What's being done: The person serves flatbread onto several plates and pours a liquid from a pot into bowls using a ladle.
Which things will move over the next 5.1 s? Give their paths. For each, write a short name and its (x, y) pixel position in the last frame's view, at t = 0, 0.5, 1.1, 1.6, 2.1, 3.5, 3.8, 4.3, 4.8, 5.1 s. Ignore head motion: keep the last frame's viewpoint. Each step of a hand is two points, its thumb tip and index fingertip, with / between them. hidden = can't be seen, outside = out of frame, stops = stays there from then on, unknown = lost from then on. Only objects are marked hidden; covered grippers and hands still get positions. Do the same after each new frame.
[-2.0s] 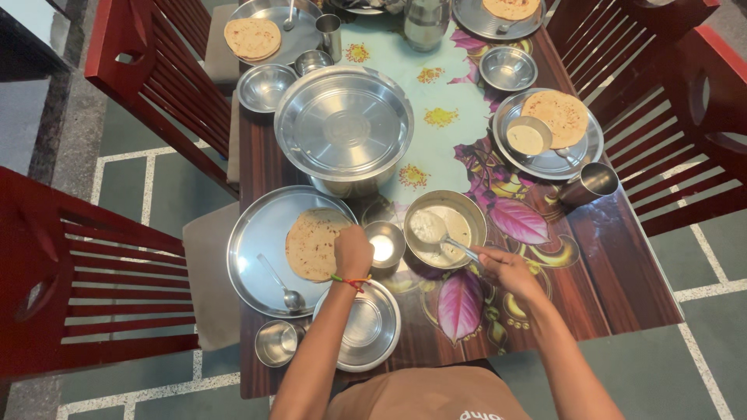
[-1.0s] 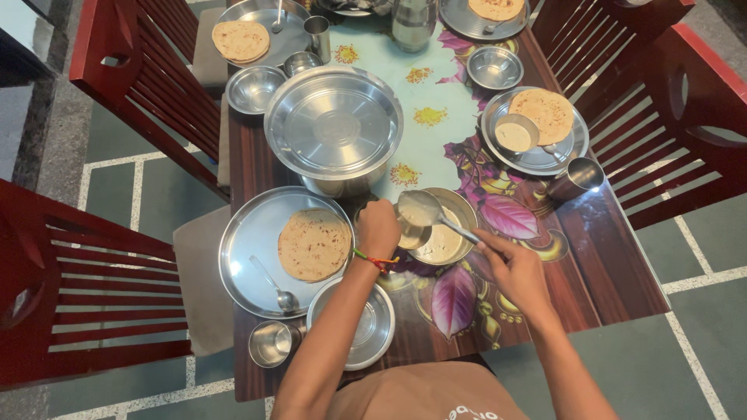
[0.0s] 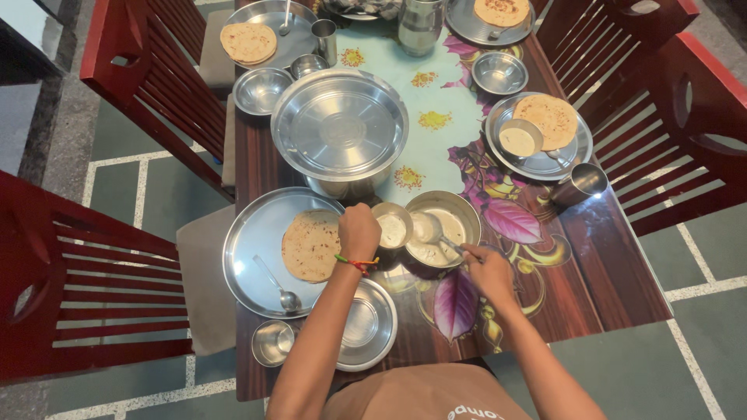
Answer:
small steel bowl: (391, 226) (393, 222) (420, 223) (418, 228) (396, 224) (417, 220) (418, 223) (413, 221) (390, 225) (366, 234)
steel ladle: (440, 237) (453, 230) (455, 214) (459, 219) (447, 232) (455, 207) (454, 212) (464, 227) (449, 238) (444, 235)
left hand: (367, 218)/(368, 219) (369, 213)/(370, 215) (399, 212)/(395, 213) (393, 215)/(390, 215) (371, 215)/(370, 216) (394, 211)/(391, 210) (393, 212)/(390, 211) (386, 215)/(384, 215) (365, 222)/(364, 231) (341, 232)/(343, 241)
right hand: (467, 253)/(465, 244) (489, 253)/(479, 248) (497, 250)/(496, 230) (499, 255)/(486, 245) (475, 258)/(470, 242) (497, 248)/(494, 226) (495, 252)/(496, 234) (497, 257)/(489, 249) (471, 255)/(474, 246) (447, 248)/(449, 237)

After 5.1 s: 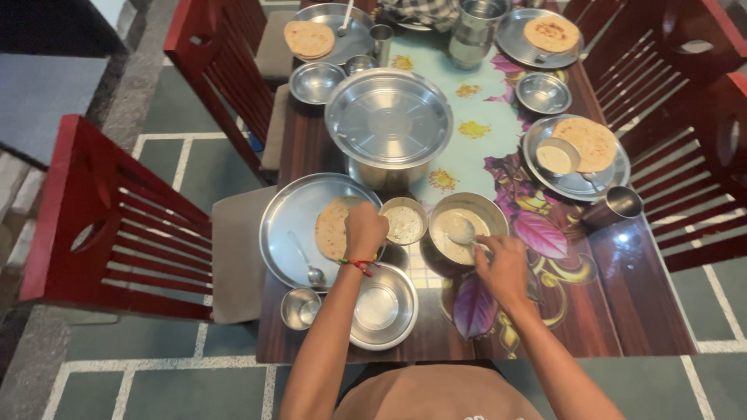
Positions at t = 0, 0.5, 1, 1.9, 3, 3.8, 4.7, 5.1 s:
small steel bowl: (403, 222) (358, 224) (321, 205) (312, 192) (297, 198) stops
steel ladle: (473, 239) (476, 244) (476, 244) (476, 244) (476, 244) (535, 248) (563, 225) (669, 199)
small open steel pot: (468, 231) (468, 231) (468, 231) (468, 231) (458, 233) (518, 224) (542, 205) (642, 179)
left hand: (379, 217)/(379, 226) (332, 223)/(335, 235) (292, 206)/(291, 206) (288, 212)/(285, 205) (441, 240)/(411, 227) (472, 228)/(459, 221) (496, 198)/(496, 195) (599, 177)/(588, 178)
right hand: (477, 247)/(480, 237) (376, 226)/(373, 213) (340, 206)/(335, 201) (329, 191)/(330, 193) (486, 246)/(487, 229) (562, 243)/(552, 227) (593, 215)/(576, 198) (705, 184)/(679, 177)

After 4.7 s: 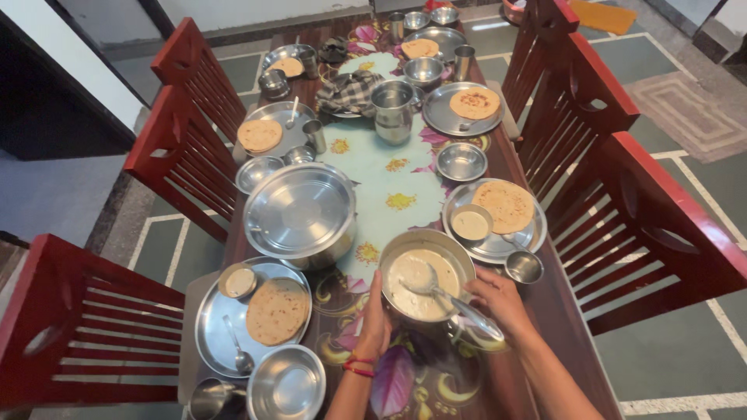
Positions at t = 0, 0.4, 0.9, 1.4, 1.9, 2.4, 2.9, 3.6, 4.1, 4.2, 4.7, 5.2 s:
steel ladle: (445, 296) (542, 263) (705, 229) (721, 163) (733, 85) (709, 52) (642, 20) (535, 11) (481, 18) (479, 11) (462, 53) (449, 62)
small open steel pot: (426, 276) (517, 244) (671, 210) (697, 157) (677, 109) (666, 81) (610, 51) (526, 37) (485, 35) (476, 36) (461, 52) (451, 61)
left hand: (375, 275)/(392, 267) (467, 248)/(474, 245) (603, 215)/(608, 219) (647, 154)/(646, 163) (636, 113)/(633, 123) (634, 87)/(624, 101) (588, 58)/(583, 73) (512, 45)/(506, 58) (477, 43)/(465, 63) (470, 42)/(459, 64) (459, 59)/(449, 78) (451, 70)/(446, 84)
right hand: (470, 285)/(461, 267) (570, 247)/(557, 237) outside/(709, 205) outside/(734, 148) (745, 93)/(728, 89) (730, 51)/(713, 50) (655, 17)/(639, 18) (548, 7)/(536, 9) (493, 14)/(483, 15) (489, 10)/(480, 11) (470, 45)/(462, 50) (458, 54)/(450, 59)

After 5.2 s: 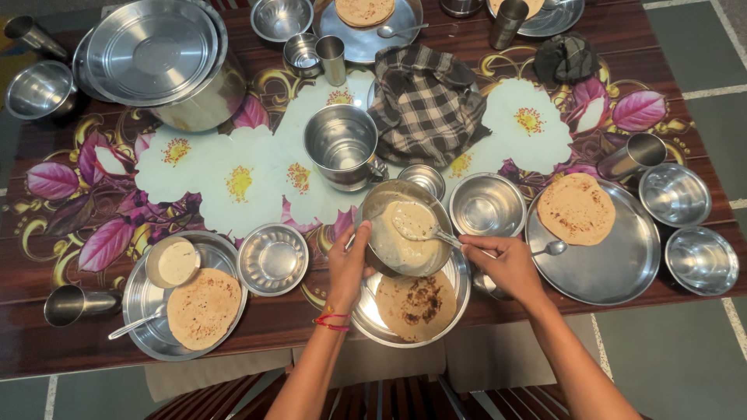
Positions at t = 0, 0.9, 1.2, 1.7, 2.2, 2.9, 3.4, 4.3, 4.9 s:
steel ladle: (438, 233) (448, 190) (444, 183) (443, 206) (440, 236) (444, 211) (457, 187) (450, 220) (489, 308)
small open steel pot: (405, 229) (397, 231) (396, 234) (396, 230) (401, 229) (400, 226) (395, 232) (405, 237) (446, 287)
left hand: (365, 226)/(369, 224) (359, 230)/(364, 232) (357, 233)/(362, 234) (359, 229)/(363, 230) (367, 226)/(365, 225) (364, 225)/(367, 230) (358, 229)/(366, 235) (365, 234)/(371, 237) (408, 270)/(402, 260)
right hand: (468, 252)/(465, 240) (471, 207)/(471, 196) (463, 210)/(462, 195) (476, 220)/(467, 213) (460, 248)/(456, 235) (478, 225)/(471, 216) (479, 204)/(482, 192) (485, 237)/(479, 227) (511, 343)/(511, 323)

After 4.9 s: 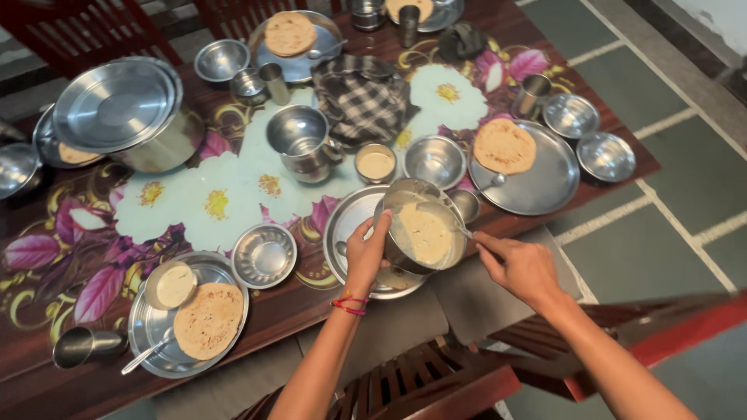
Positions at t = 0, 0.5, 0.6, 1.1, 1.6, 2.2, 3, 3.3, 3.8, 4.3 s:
steel ladle: (458, 228) (559, 261) (589, 261) outside outside (691, 181) (639, 169) (638, 156) (638, 146) (638, 153)
small open steel pot: (420, 226) (519, 245) (553, 245) (714, 265) (705, 240) (650, 188) (632, 164) (621, 153) (605, 163) (609, 176)
left hand: (386, 215)/(379, 219) (492, 224)/(477, 227) (525, 223)/(513, 226) (686, 244)/(665, 250) (681, 221)/(654, 225) (637, 173)/(590, 183) (623, 157)/(584, 171) (614, 148)/(578, 164) (600, 156)/(562, 177) (601, 166)/(560, 186)
right hand: (482, 249)/(477, 234) (584, 282)/(581, 268) (618, 286)/(614, 271) outside outside (720, 196)/(711, 186) (674, 170)/(655, 168) (672, 156)/(653, 155) (672, 150)/(656, 148) (667, 167)/(656, 158)

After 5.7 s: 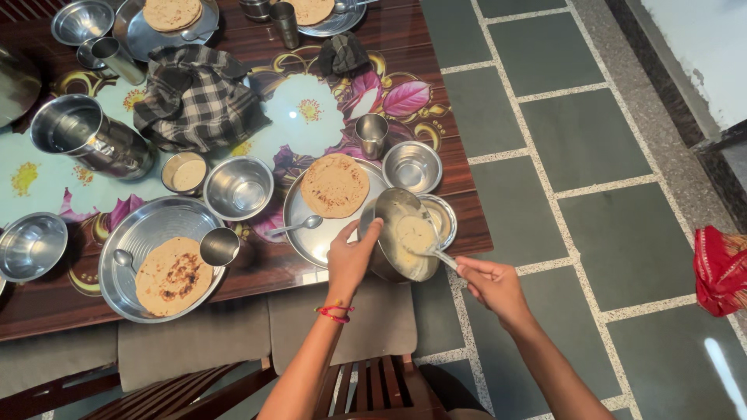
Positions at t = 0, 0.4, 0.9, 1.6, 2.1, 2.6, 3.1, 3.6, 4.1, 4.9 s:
steel ladle: (435, 250) (459, 229) (452, 223) (398, 243) (388, 231) (439, 166) (518, 126) (493, 63) (467, 7) outside
small open steel pot: (400, 236) (381, 239) (367, 236) (357, 239) (350, 238) (403, 191) (486, 149) (468, 82) (446, 29) outside
left hand: (379, 223)/(358, 224) (357, 226)/(336, 232) (336, 224)/(324, 231) (320, 229)/(316, 235) (308, 230)/(318, 235) (363, 190)/(370, 199) (454, 146)/(454, 157) (437, 75)/(437, 89) (418, 25)/(419, 39) outside
right hand: (462, 270)/(456, 261) (478, 247)/(478, 236) (467, 240)/(467, 231) (422, 269)/(418, 253) (412, 254)/(405, 240) (467, 182)/(456, 163) (543, 133)/(533, 122) (518, 68)/(509, 60) (490, 4)/outside outside

